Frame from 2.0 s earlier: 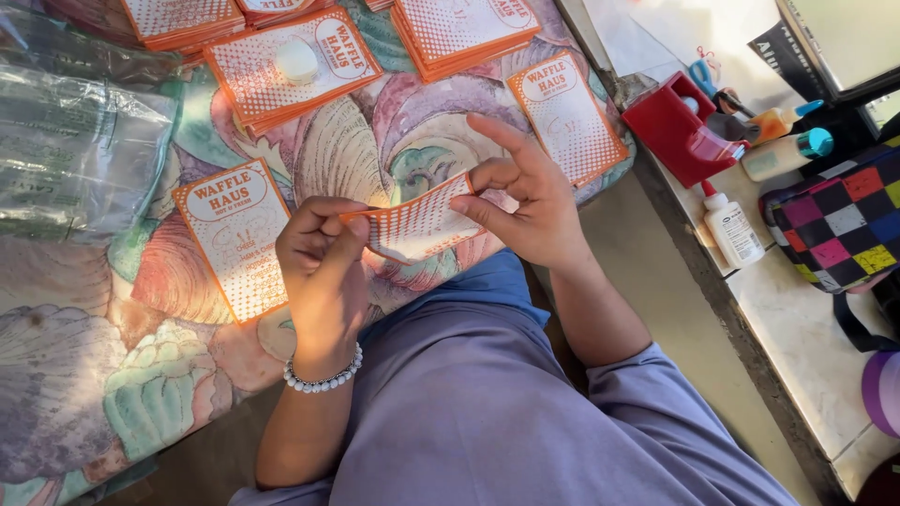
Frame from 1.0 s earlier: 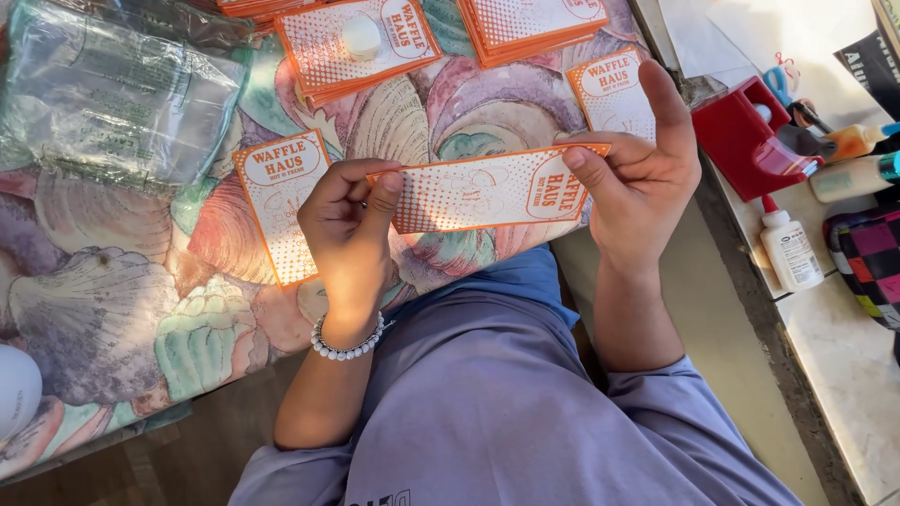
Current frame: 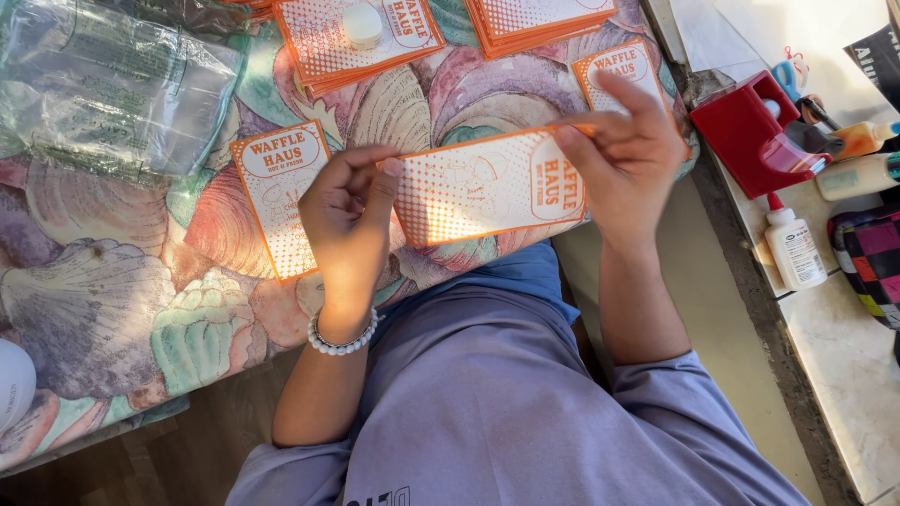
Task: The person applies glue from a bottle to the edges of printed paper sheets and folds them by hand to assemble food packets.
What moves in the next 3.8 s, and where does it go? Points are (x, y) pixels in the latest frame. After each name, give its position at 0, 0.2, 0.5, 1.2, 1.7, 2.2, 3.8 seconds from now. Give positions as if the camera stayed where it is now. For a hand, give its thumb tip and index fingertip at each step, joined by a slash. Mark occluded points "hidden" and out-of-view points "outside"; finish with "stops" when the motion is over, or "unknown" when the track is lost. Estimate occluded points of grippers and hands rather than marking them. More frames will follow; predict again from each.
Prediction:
orange and white Waffle Haus paper packet: (489, 186) (474, 189) (466, 200) (493, 196) (615, 140) (646, 100) (623, 103)
small stack of Waffle Haus packets: (623, 84) (623, 84) (623, 84) (623, 84) (623, 84) (657, 110) (625, 100)
left hand: (386, 164)/(384, 153) (418, 217)/(424, 167) (450, 229)/(435, 176) (454, 233)/(436, 180) (535, 211)/(537, 165) (620, 117)/(599, 99) (596, 133)/(590, 71)
right hand: (557, 128)/(595, 78) (510, 129)/(511, 120) (464, 183)/(454, 156) (573, 201)/(596, 152) (647, 160)/(690, 95) (648, 106)/(689, 68) unknown

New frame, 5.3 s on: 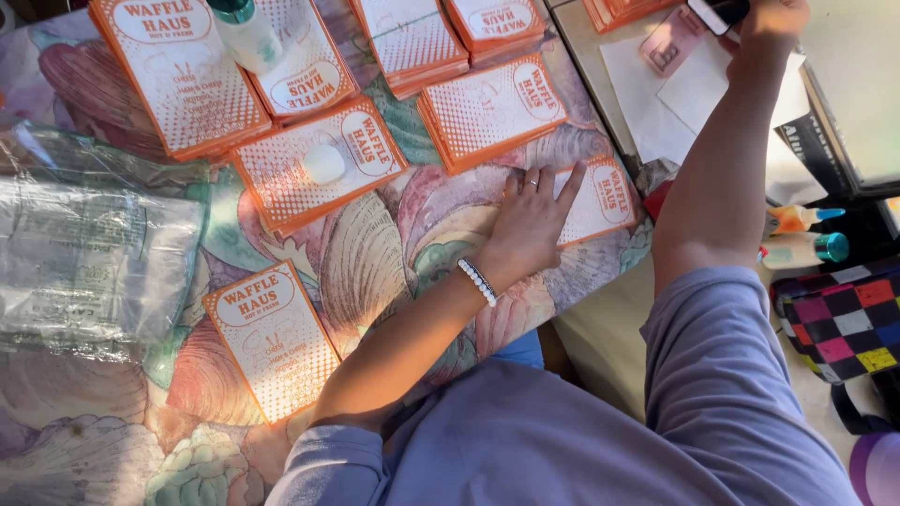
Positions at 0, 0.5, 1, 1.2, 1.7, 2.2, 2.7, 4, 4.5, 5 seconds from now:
orange and white Waffle Haus paper packet: (276, 340) (276, 340) (276, 340) (276, 340) (277, 329) (335, 285) (420, 258) (420, 240) (424, 237) (426, 233)
white glue bottle with red nozzle: (742, 317) (742, 317) (742, 317) (742, 317) (742, 317) (742, 317) (742, 317) (742, 317) (774, 320) (846, 309)
left hand: (549, 261)/(581, 161) (553, 255)/(580, 154) (564, 251)/(575, 143) (569, 254)/(569, 144) (305, 361)/(225, 336) (337, 333)/(268, 298) (436, 310)/(382, 263) (416, 307)/(440, 273) (420, 308)/(453, 266) (425, 300)/(433, 232)
right hand: outside outside (861, 26)/(873, 4) (777, 130)/(824, 108) (339, 348)/(323, 320) (380, 328)/(377, 280) (433, 303)/(452, 313) (735, 303)/(778, 288) (765, 327)/(775, 315) (888, 312)/(869, 291)

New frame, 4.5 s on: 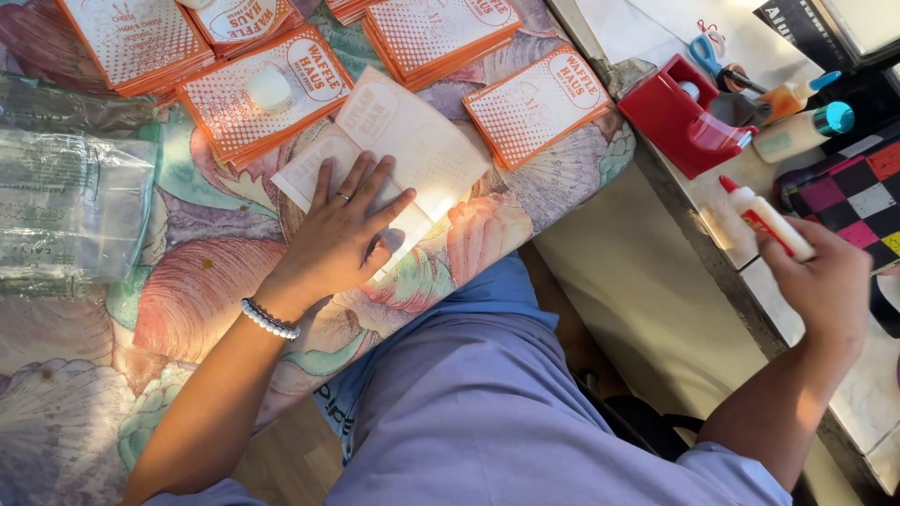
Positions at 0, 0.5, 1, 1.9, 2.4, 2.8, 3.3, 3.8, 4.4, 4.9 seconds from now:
orange and white Waffle Haus paper packet: (384, 171) (387, 168) (391, 181) (399, 166) (398, 169) (403, 170) (405, 172) (406, 172) (406, 169) (382, 176)
white glue bottle with red nozzle: (771, 222) (840, 180) (600, 174) (432, 247) (435, 250) (443, 251) (452, 245) (470, 222) (522, 172) (674, 163)
left hand: (386, 242)/(412, 194) (389, 234)/(389, 161) (389, 218)/(392, 168) (389, 270)/(400, 185) (388, 269)/(398, 183) (385, 268)/(398, 185) (385, 269)/(398, 183) (388, 269)/(399, 182) (389, 265)/(391, 173) (359, 233)/(364, 193)
right hand: (766, 236)/(775, 224) (889, 179)/(866, 163) (563, 184)/(571, 173) (400, 249)/(416, 244) (408, 247)/(430, 235) (414, 248)/(443, 234) (427, 237)/(456, 228) (447, 215)/(470, 212) (505, 162)/(544, 152) (683, 143)/(700, 135)

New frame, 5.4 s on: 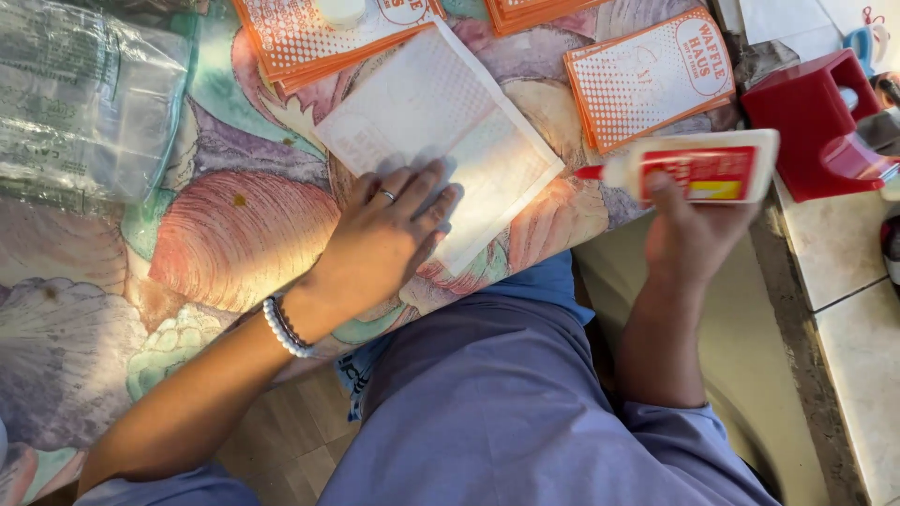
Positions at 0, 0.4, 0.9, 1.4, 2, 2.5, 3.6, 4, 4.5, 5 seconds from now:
orange and white Waffle Haus paper packet: (440, 145) (436, 153) (439, 155) (437, 150) (437, 149) (440, 148) (437, 149) (455, 168) (450, 156) (489, 215)
white glue bottle with red nozzle: (689, 169) (538, 241) (552, 229) (552, 231) (568, 223) (596, 195) (699, 140) (884, 236) (882, 287) (870, 289)
left hand: (435, 229)/(455, 189) (439, 242)/(450, 199) (446, 258)/(449, 197) (448, 261)/(450, 197) (446, 262)/(450, 197) (449, 261)/(451, 196) (448, 263)/(455, 193) (414, 189)/(356, 125) (409, 143)/(364, 105) (442, 243)/(453, 238)
right hand: (656, 170)/(719, 140) (507, 241)/(517, 236) (516, 233)/(553, 228) (516, 230)/(546, 230) (540, 215)/(558, 221) (574, 184)/(597, 192) (671, 133)/(706, 123) (871, 223)/outside (893, 269)/outside outside

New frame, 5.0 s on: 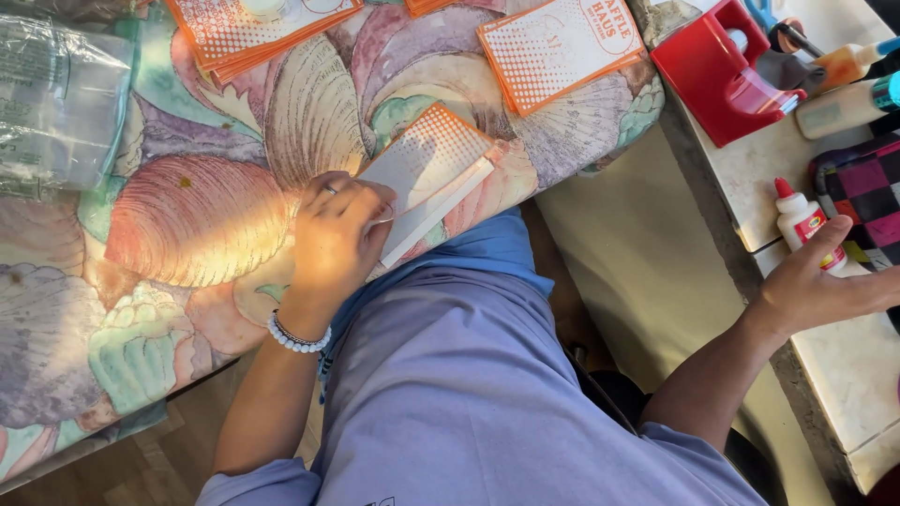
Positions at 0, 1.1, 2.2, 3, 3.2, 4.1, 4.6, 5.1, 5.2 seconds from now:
orange and white Waffle Haus paper packet: (419, 183) (471, 192) (466, 224) (435, 225) (430, 220) (409, 177) (390, 149) (390, 162) (392, 167)
left hand: (378, 212)/(385, 205) (447, 167)/(445, 125) (419, 192)/(412, 190) (384, 223)/(378, 213) (359, 212)/(353, 207) (293, 174)/(299, 172) (326, 187)/(310, 140) (349, 224)/(339, 160) (345, 224)/(337, 164)
right hand: (854, 217)/outside (513, 179)/(570, 112) (496, 199)/(526, 138) (446, 198)/(453, 192) (469, 213)/(465, 124) (477, 124)/(510, 47) (416, 84)/(409, 85) (373, 190)/(347, 139) (404, 187)/(366, 132)

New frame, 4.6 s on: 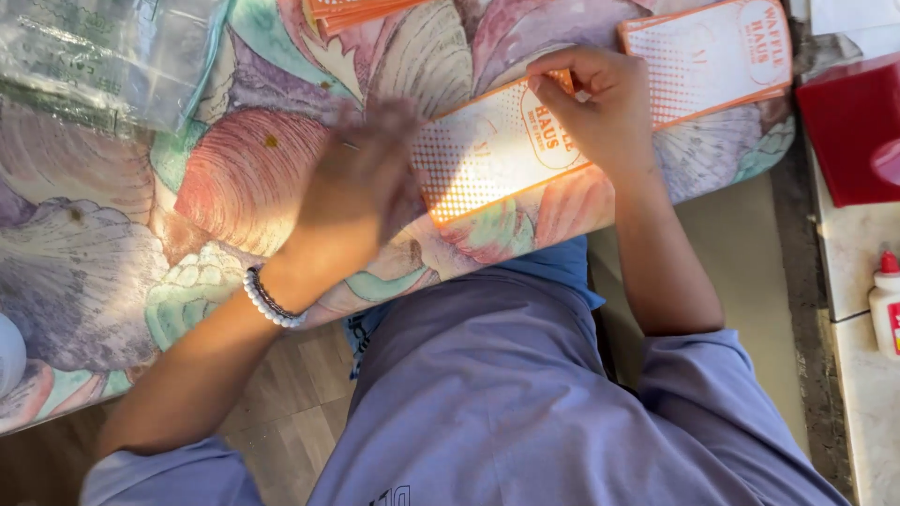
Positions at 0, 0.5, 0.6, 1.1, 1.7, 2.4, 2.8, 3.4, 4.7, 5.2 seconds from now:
orange and white Waffle Haus paper packet: (495, 146) (483, 152) (479, 156) (495, 150) (532, 181) (543, 185) (700, 104) (690, 90) outside outside
small stack of Waffle Haus packets: (705, 63) (705, 63) (705, 63) (705, 63) (705, 63) (705, 63) (705, 63) (694, 97) outside outside
left hand: (429, 181)/(421, 125) (438, 222)/(440, 149) (435, 221)/(436, 153) (430, 226)/(430, 152) (494, 237)/(486, 184) (526, 238)/(528, 201) (688, 60)/(693, 29) (654, 105)/(652, 74) outside outside
right hand: (538, 79)/(531, 79) (461, 183)/(446, 125) (489, 184)/(466, 119) (550, 111)/(536, 83) (546, 229)/(632, 168) (560, 236)/(621, 164) (685, 164)/(784, 124) (696, 143)/(771, 101) unknown

